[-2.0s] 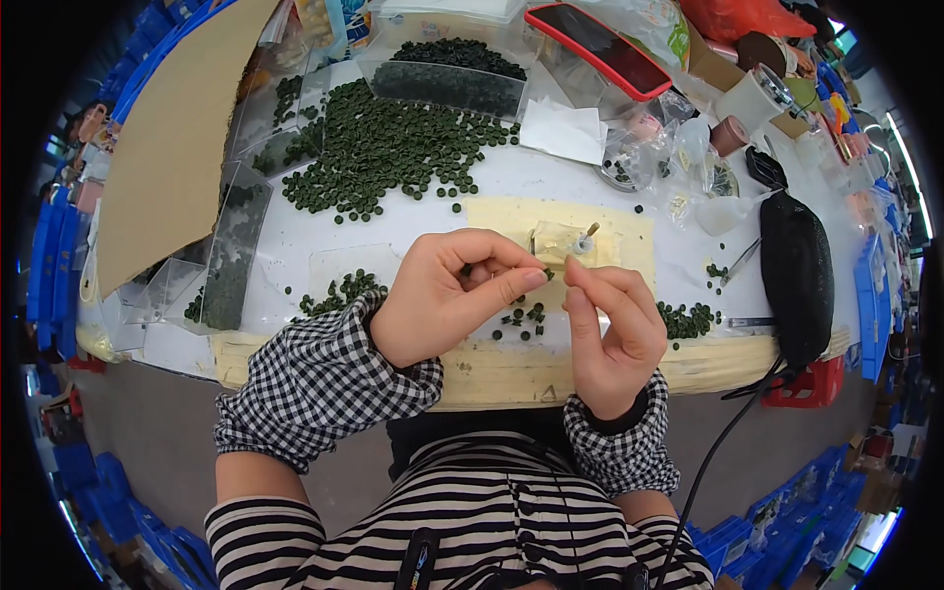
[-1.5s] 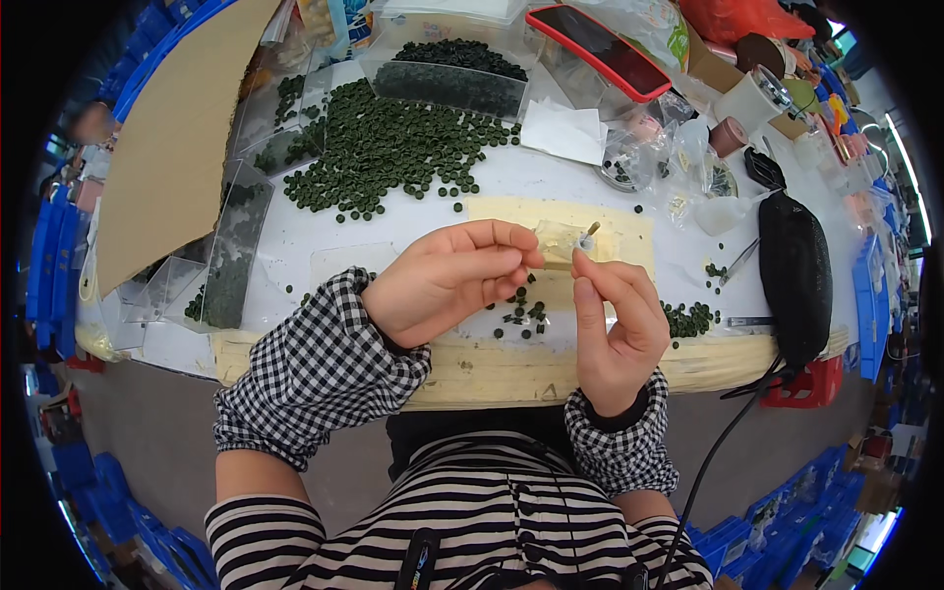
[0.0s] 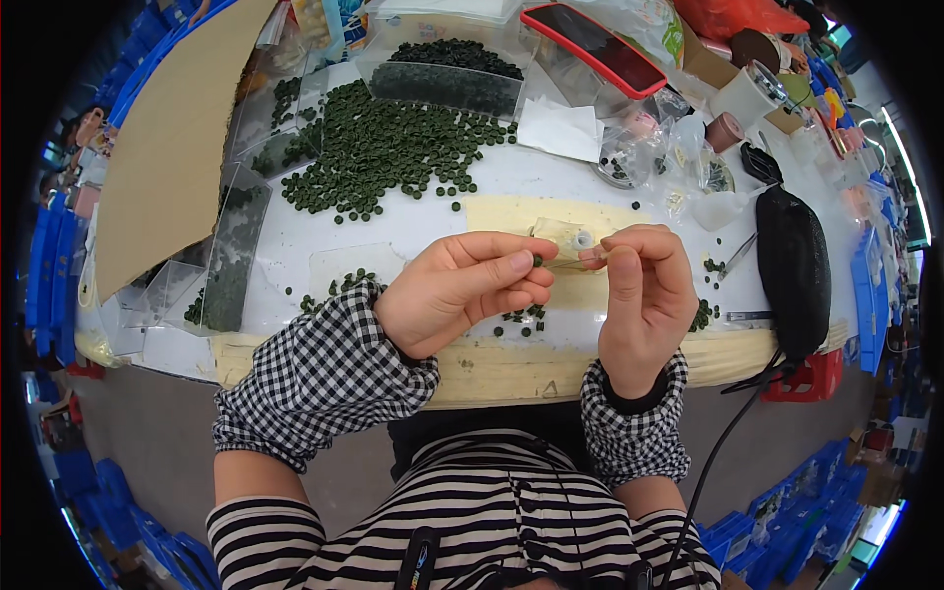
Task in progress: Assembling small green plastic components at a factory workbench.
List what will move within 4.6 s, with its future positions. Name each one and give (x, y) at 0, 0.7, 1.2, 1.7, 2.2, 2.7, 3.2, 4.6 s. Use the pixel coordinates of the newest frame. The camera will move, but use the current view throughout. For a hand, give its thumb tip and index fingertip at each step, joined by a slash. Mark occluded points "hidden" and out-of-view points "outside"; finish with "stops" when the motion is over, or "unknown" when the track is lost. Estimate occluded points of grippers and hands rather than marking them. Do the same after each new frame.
needle applicator with brown handle: (593, 258) (582, 258) (584, 232) (596, 232) stops
small green plastic disc: hidden hidden hidden hidden hidden (568, 263) (553, 270) (547, 268)
left hand: (516, 253)/(549, 248) (518, 257)/(549, 253) (512, 252)/(539, 246) (514, 252)/(535, 245) (512, 248)/(533, 248) (518, 259)/(540, 255) (520, 267)/(539, 265) (524, 273)/(534, 265)
right hand: (609, 250)/(610, 245) (599, 250)/(597, 244) (596, 229)/(607, 225) (671, 284)/(677, 277) (645, 305)/(647, 300) (583, 283)/(583, 262) (564, 281)/(562, 261) (554, 278)/(558, 268)

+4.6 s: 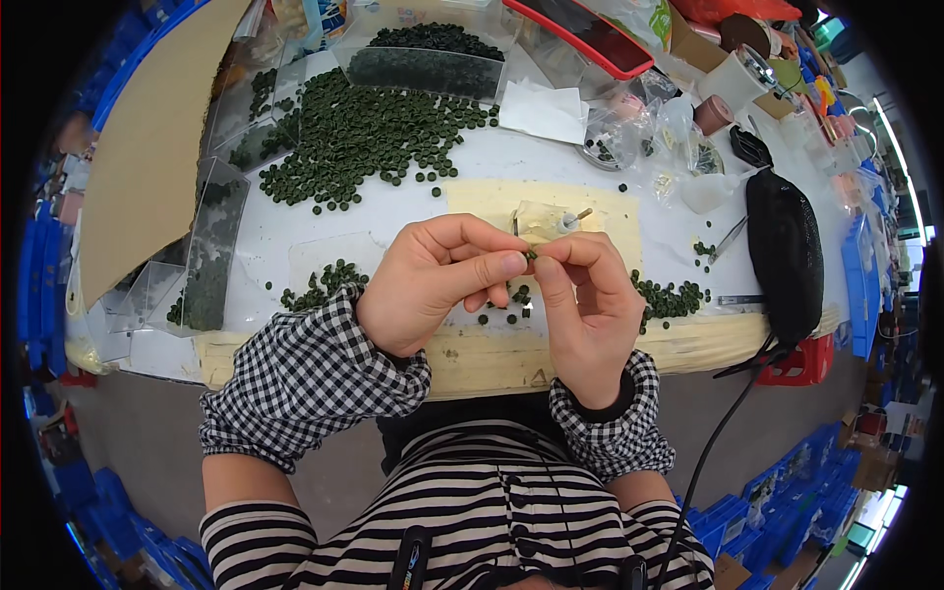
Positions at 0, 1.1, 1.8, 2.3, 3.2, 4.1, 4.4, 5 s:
right hand: (540, 263)/(544, 253) (536, 271)/(543, 255) (531, 278)/(533, 244) (531, 280)/(532, 245) (526, 288)/(528, 251) stops

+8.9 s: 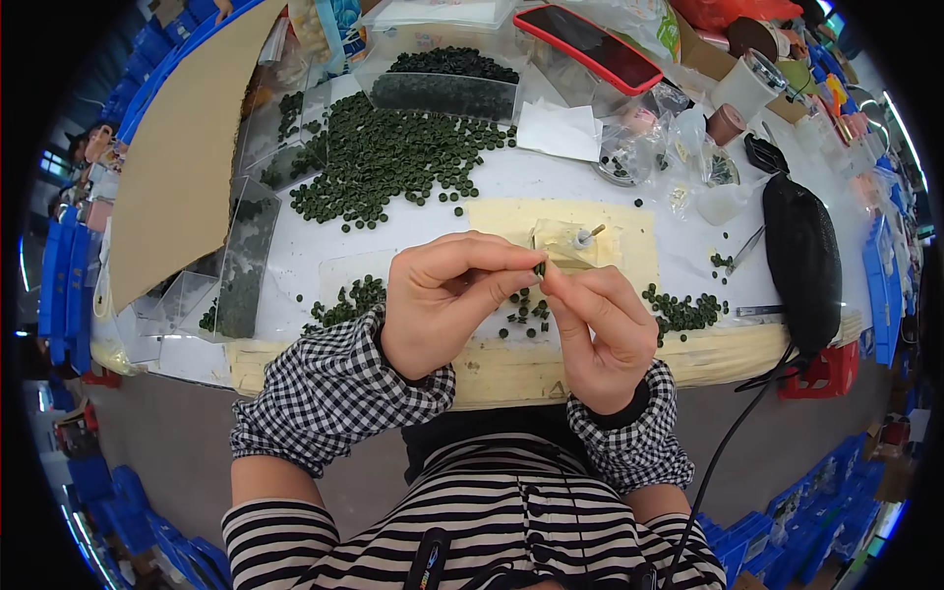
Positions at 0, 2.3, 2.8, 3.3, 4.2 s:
small green plastic disc: (538, 268) (534, 291) (534, 293) (534, 295) (535, 268)
small green plastic disc: (543, 268) (537, 289) (535, 292) (536, 294) (539, 268)
left hand: (520, 282)/(535, 257) (525, 302)/(533, 276) (525, 302)/(536, 276) (524, 306)/(535, 281) (521, 281)/(540, 255)

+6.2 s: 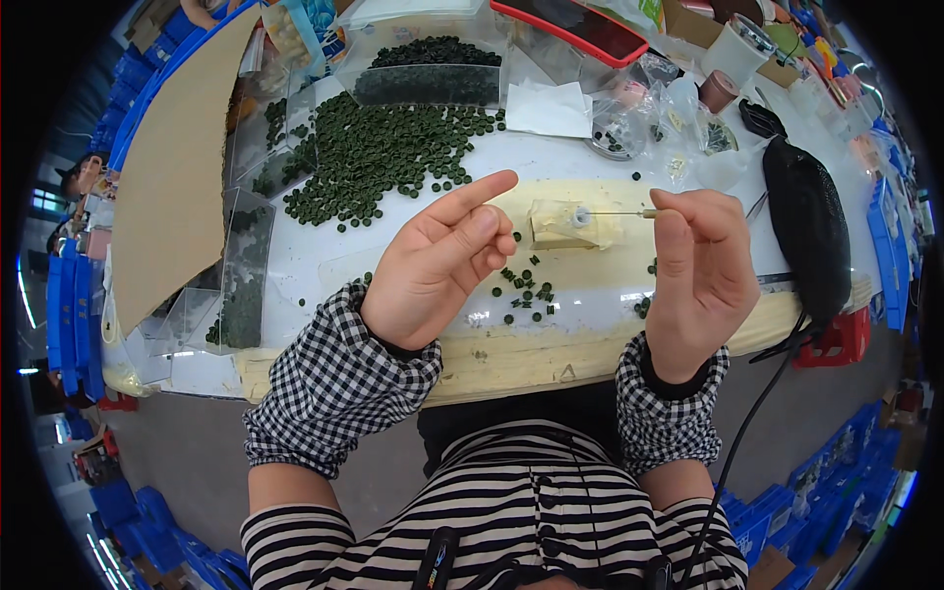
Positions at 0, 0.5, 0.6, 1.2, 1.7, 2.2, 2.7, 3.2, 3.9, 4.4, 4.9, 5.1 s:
needle applicator with brown handle: (643, 214) (592, 235) (591, 235) (587, 235) (578, 234) (593, 207) stops
small green plastic disc: hidden (526, 245) (522, 246) (529, 245) (533, 249) (523, 240) (521, 239) (521, 239) (538, 263) stops
small green plastic disc: hidden hidden hidden hidden hidden hidden hidden hidden (562, 251) (551, 257) (542, 260) (536, 257)
left hand: (484, 205)/(511, 187) (506, 229)/(539, 235) (507, 234)/(541, 238) (510, 240)/(544, 235) (512, 246)/(546, 239) (507, 237)/(534, 225) (502, 238)/(525, 226) (501, 240)/(521, 228) (520, 268)/(531, 252) unknown
right hand: (653, 213)/(661, 199) (603, 230)/(604, 219) (605, 229)/(604, 219) (605, 223)/(595, 218) (597, 222)/(591, 220) (604, 201)/(614, 196) (686, 262)/(692, 256) (665, 267)/(669, 261) (566, 269)/(567, 248) (560, 273)/(559, 256) (556, 277)/(557, 257) (554, 280)/(549, 257)

